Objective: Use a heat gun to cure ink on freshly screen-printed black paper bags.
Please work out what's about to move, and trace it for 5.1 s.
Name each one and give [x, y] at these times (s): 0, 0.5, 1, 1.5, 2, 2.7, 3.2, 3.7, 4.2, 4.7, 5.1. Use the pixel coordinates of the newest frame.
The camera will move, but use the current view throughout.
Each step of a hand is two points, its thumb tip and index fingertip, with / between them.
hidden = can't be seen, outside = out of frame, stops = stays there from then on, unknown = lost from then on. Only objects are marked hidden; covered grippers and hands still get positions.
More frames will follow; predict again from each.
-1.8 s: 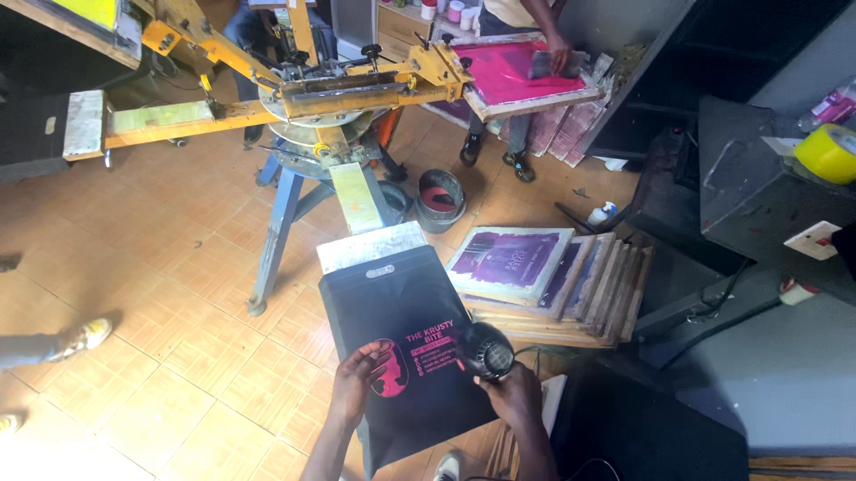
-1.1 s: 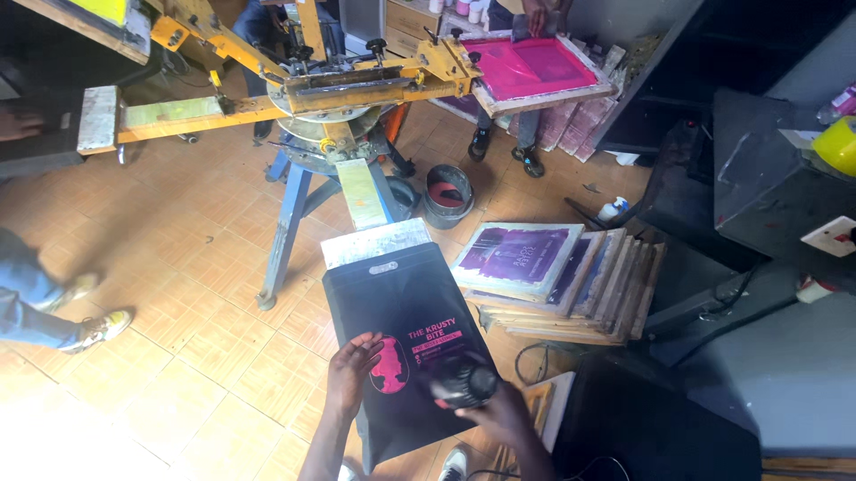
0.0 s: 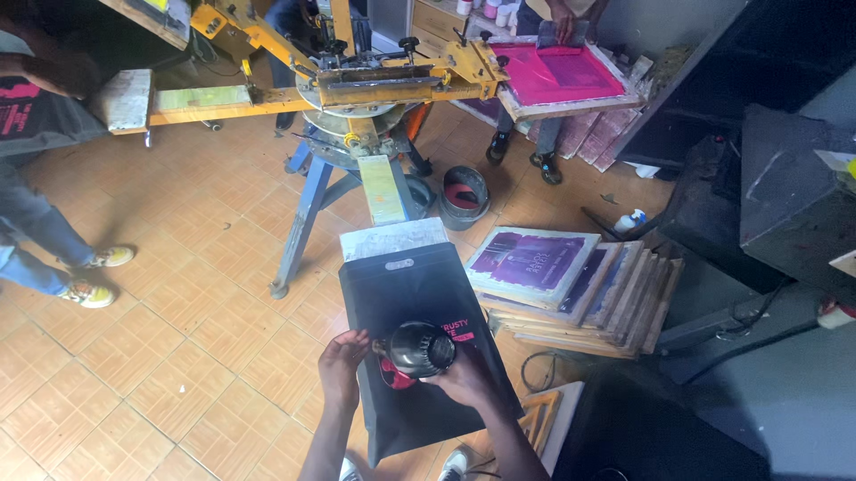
black heat gun (hair dryer style): [419, 350] [435, 346] [426, 359] [429, 367] [452, 366] [479, 352] [503, 363] [491, 360] [498, 358] [484, 365] [486, 362]
left hand: [355, 340]/[357, 335] [355, 338]/[357, 334] [358, 339]/[360, 334] [355, 341]/[356, 336] [347, 351]/[346, 340] [366, 342]/[367, 337] [384, 343]/[389, 339] [391, 348]/[398, 344] [379, 341]/[385, 335] [390, 342]/[391, 325] [406, 330]/[389, 304]
right hand: [416, 380]/[422, 350] [441, 373]/[446, 364] [423, 392]/[429, 367] [426, 400]/[433, 371] [456, 397]/[470, 371] [468, 382]/[478, 369] [493, 393]/[509, 389] [484, 389]/[501, 382] [487, 386]/[501, 378] [474, 395]/[492, 377] [474, 385]/[489, 372]

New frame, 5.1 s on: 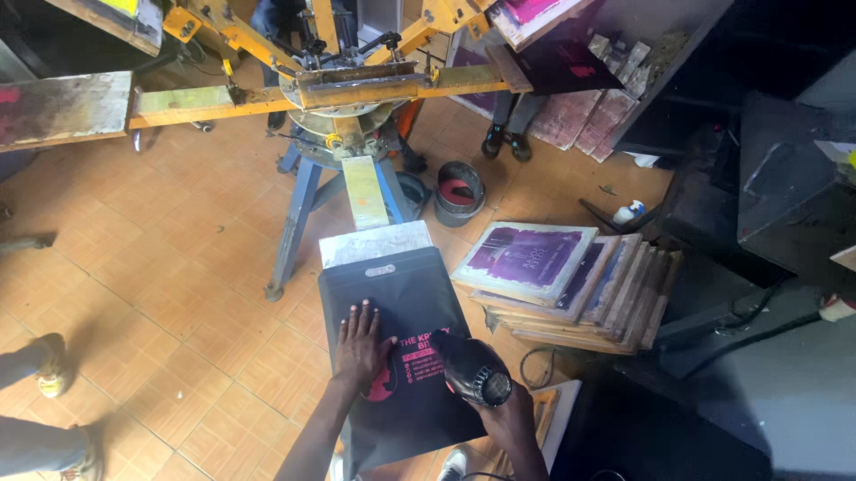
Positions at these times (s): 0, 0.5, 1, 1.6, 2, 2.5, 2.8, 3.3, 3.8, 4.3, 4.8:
black heat gun (hair dryer style): [475, 370] [481, 364] [493, 375] [496, 368] [469, 397] [474, 383] [472, 397] [482, 385] [469, 379] [418, 394] [476, 390]
left hand: [394, 337]/[377, 311] [393, 361]/[393, 349] [391, 363]/[392, 345] [370, 364]/[376, 346] [354, 361]/[365, 342] [359, 360]/[366, 342] [356, 358]/[363, 344] [357, 359]/[364, 343] [346, 356]/[353, 342] [336, 364]/[348, 344] [332, 366]/[342, 347]
right hand: [462, 395]/[478, 381] [474, 387]/[482, 381] [501, 405]/[509, 389] [487, 396]/[504, 395] [476, 421]/[490, 418] [469, 408]/[480, 397] [487, 416]/[488, 412] [491, 398]/[496, 383] [473, 398]/[479, 385] [425, 407]/[428, 394] [486, 412]/[491, 402]

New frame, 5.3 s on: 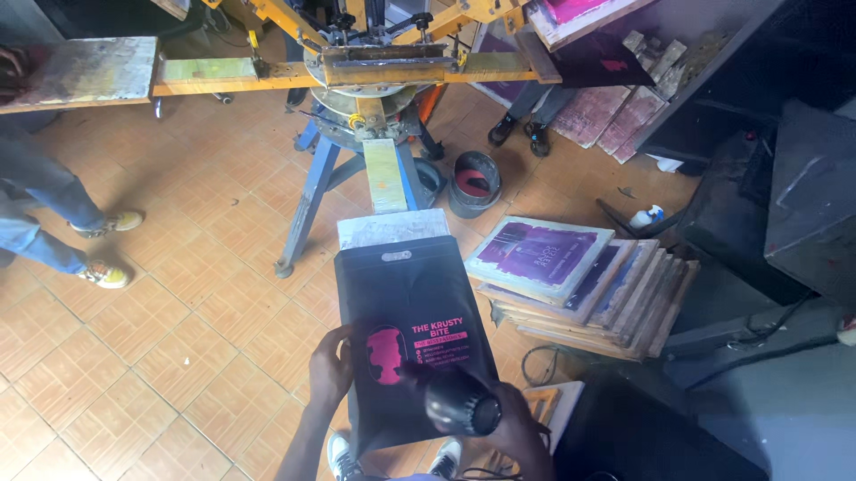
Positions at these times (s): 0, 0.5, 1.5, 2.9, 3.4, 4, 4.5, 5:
black heat gun (hair dryer style): [459, 402] [475, 390] [479, 360] [489, 397] [497, 378] [480, 377] [484, 377] [469, 381]
black bag with pink print: [413, 341] [417, 340] [412, 343] [414, 339] [414, 339] [409, 341] [327, 352] [94, 94]
left hand: [344, 342]/[352, 328] [351, 342]/[357, 329] [361, 341]/[367, 325] [377, 363]/[387, 343] [454, 408]/[443, 362] [425, 395]/[424, 361] [409, 363]/[411, 359] [410, 329]/[415, 330]
right hand: [468, 421]/[479, 395] [465, 415]/[479, 398] [482, 381]/[484, 372] [486, 417]/[494, 412] [484, 402]/[501, 381] [476, 404]/[486, 396] [458, 398]/[478, 365] [443, 405]/[435, 410]

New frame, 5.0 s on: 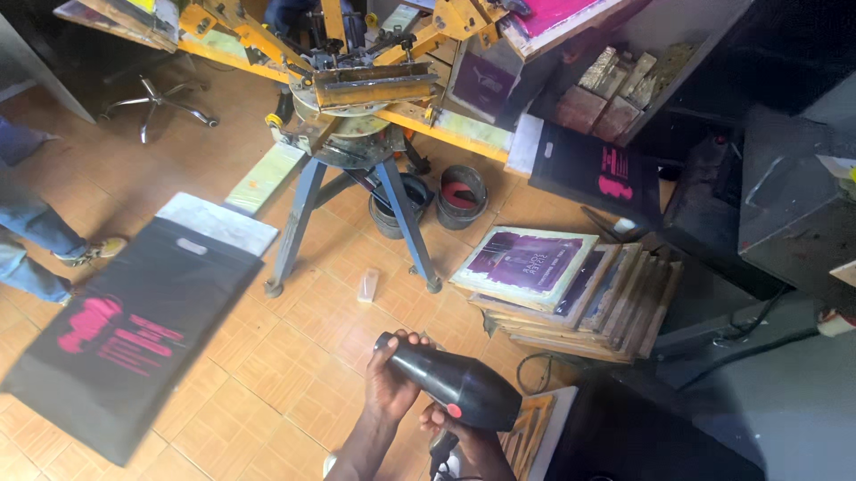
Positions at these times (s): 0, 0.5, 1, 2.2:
black heat gun (hair dryer style): [457, 386] [475, 406] [509, 383] [494, 358]
left hand: [397, 338]/[403, 338] [441, 317]/[452, 328] [464, 348]/[473, 355] [377, 343]/[376, 328]
right hand: [433, 412]/[426, 418] [456, 423]/[469, 413] [475, 395]/[487, 380] [487, 381]/[508, 375]

